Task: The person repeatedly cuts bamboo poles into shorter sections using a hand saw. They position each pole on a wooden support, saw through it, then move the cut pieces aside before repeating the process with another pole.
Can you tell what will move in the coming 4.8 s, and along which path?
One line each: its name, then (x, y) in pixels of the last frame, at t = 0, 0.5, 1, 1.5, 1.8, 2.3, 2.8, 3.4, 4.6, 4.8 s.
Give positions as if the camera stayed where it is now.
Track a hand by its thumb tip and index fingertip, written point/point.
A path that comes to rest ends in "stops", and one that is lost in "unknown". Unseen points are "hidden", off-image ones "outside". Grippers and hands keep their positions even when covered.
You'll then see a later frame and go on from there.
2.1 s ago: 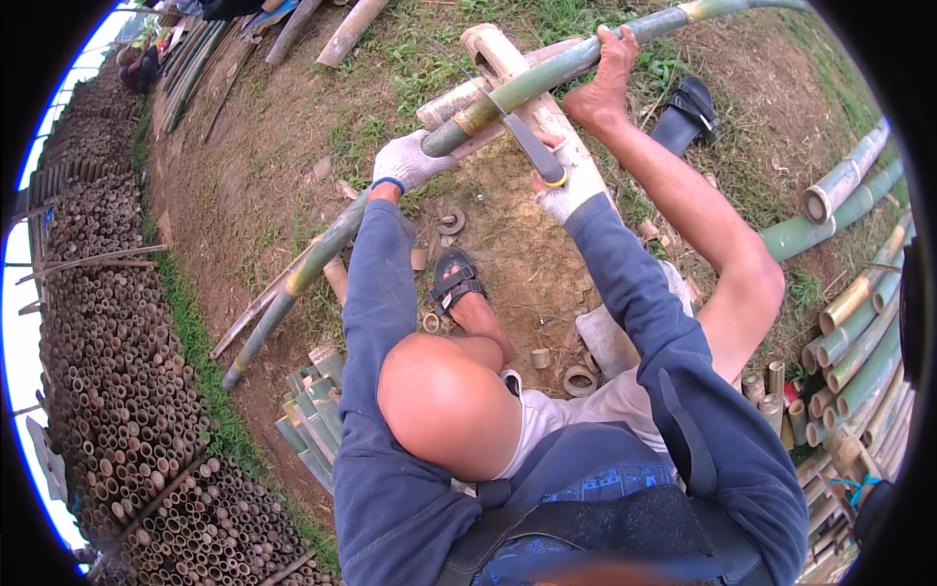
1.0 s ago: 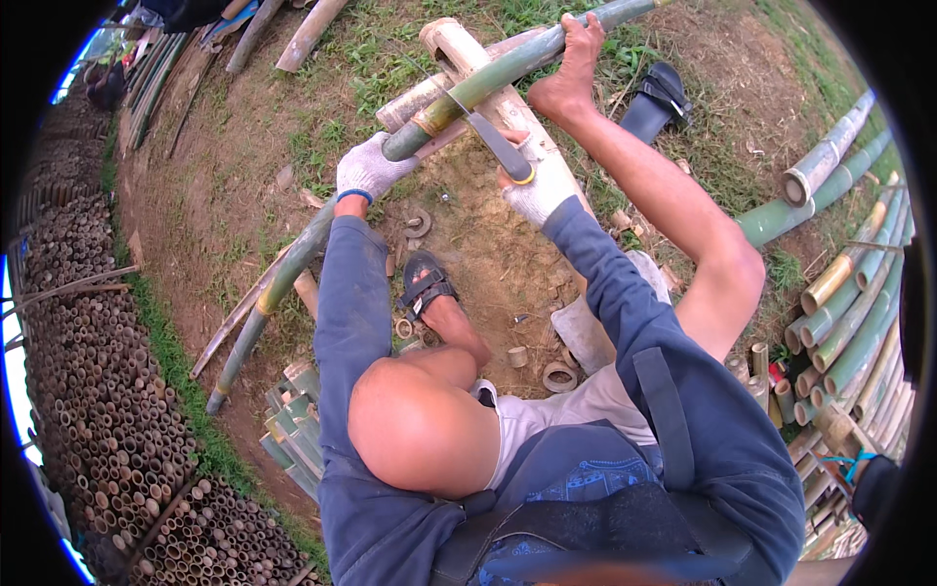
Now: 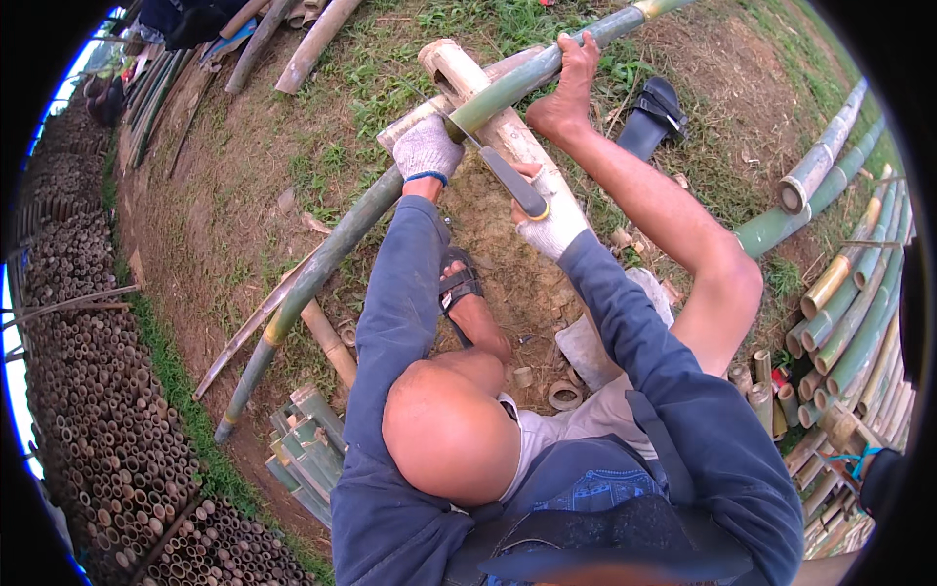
hand saw with yellow and black handle: (483, 149) (539, 221) (542, 225) (499, 180) (501, 219) (456, 202) stops
green bamboo pole with yellow band: (325, 261) (323, 262) (328, 260) (324, 260) (319, 291) (331, 346) (303, 336) (327, 348) (355, 540) (360, 532)
left hand: (459, 137)/(441, 130) (459, 136)/(445, 122) (463, 136)/(447, 119) (457, 139)/(435, 124) (453, 176)/(436, 153) (504, 255)/(484, 182) (286, 371)/(294, 363) (284, 404)/(288, 375) (369, 576)/(366, 562) (375, 566)/(371, 554)
right hand: (520, 217)/(514, 176) (586, 302)/(586, 258) (590, 317)/(587, 272) (525, 234)/(515, 208) (531, 310)/(530, 281) (521, 216)/(514, 202) (469, 152)/(470, 117) (625, 54)/(598, 22) (314, 284)/(307, 261) (446, 173)/(436, 159)

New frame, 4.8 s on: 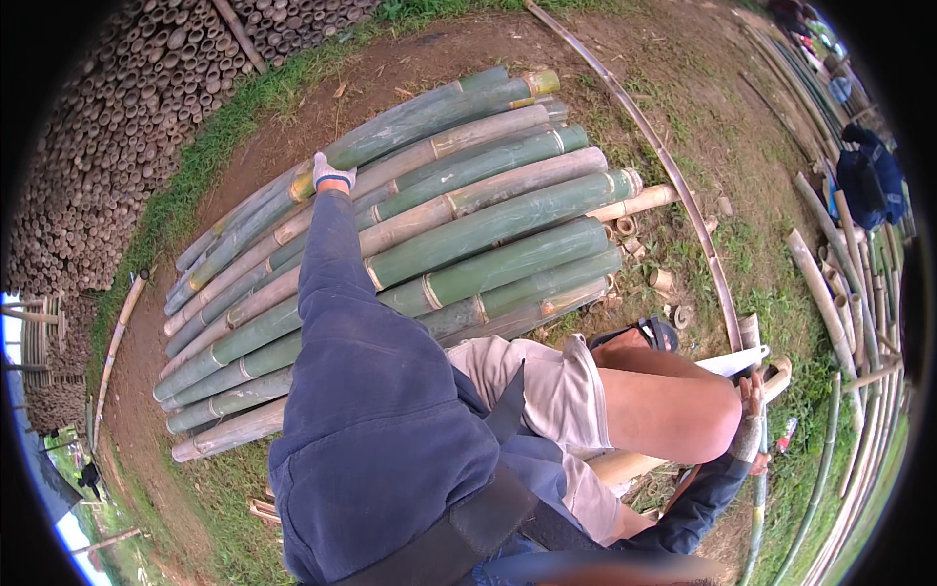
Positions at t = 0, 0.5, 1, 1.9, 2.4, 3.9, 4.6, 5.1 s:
green bamboo pole with yellow band: (366, 142) (360, 155) (414, 127) hidden hidden hidden hidden hidden
short tapered green bamboo pole: (758, 505) (758, 505) (758, 505) (765, 513) (748, 552) outside outside outside
left hand: (315, 151)/(328, 148) (325, 159)/(320, 167) (392, 131)/(381, 120) (738, 402)/(763, 383) (726, 433)/(727, 424) outside/(676, 573) (662, 585)/outside (713, 478)/(725, 467)
right hand: (759, 387)/(754, 371) (725, 563)/(736, 538) outside (713, 553)/(735, 538) (725, 538)/(744, 514) outside outside outside

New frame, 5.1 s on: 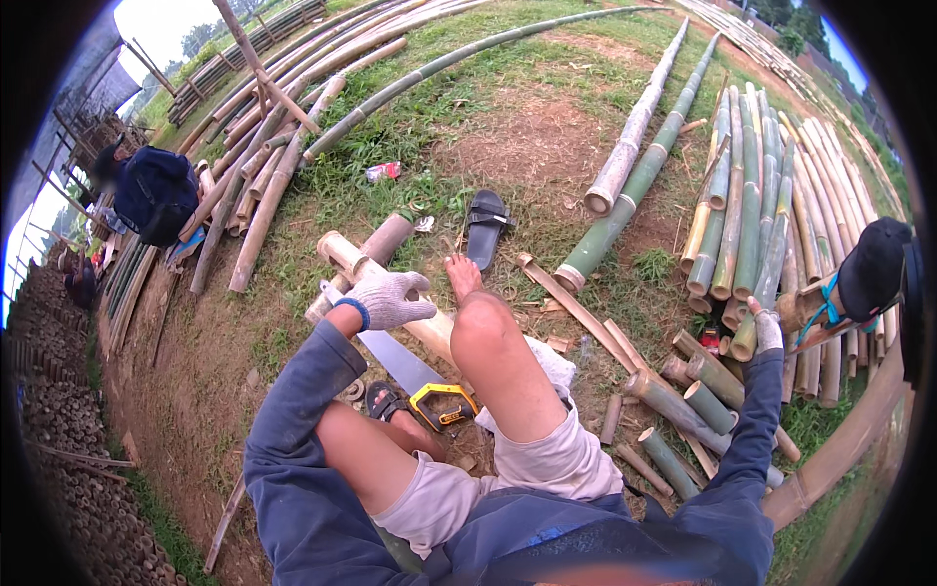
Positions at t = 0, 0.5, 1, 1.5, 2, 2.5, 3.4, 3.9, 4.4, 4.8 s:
short tapered green bamboo pole: (773, 256) (781, 235) (781, 235) (781, 235) (781, 235) (781, 235) hidden hidden hidden hidden
long gray-green bamboo pole: (439, 64) (439, 64) (439, 64) (439, 64) (439, 64) (439, 64) (439, 64) (439, 64) (367, 112) (407, 114)
left hand: (432, 311)/(421, 288) (390, 334)/(380, 311) (381, 329)/(373, 306) (375, 339)/(362, 315) (347, 375)/(336, 352) (326, 415)/(315, 394) (345, 359)/(344, 342) (319, 170)/(309, 167) (306, 152)/(307, 158) (343, 157)/(339, 160)
right hand: (752, 296)/(755, 302) (656, 301)/(675, 275) (563, 446)/(573, 435) (536, 440)/(526, 410) (515, 439)/(504, 422) (542, 416)/(538, 404) (442, 234)/(448, 220) (441, 243)/(446, 229) (436, 246)/(442, 234) (435, 248)/(443, 237)

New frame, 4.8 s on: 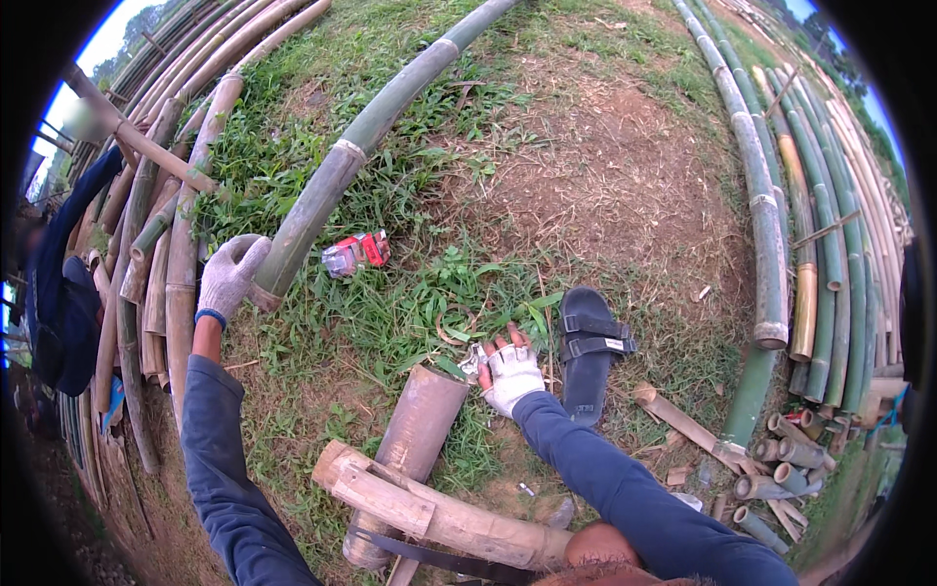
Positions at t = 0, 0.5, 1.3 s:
long gray-green bamboo pole: (373, 125) (474, 115) (520, 185)
left hand: (269, 250)/(263, 247) (381, 321)/(352, 263) (455, 367)/(410, 318)
right hand: (483, 369)/(487, 343) (484, 364)/(486, 337) (484, 350)/(489, 324)

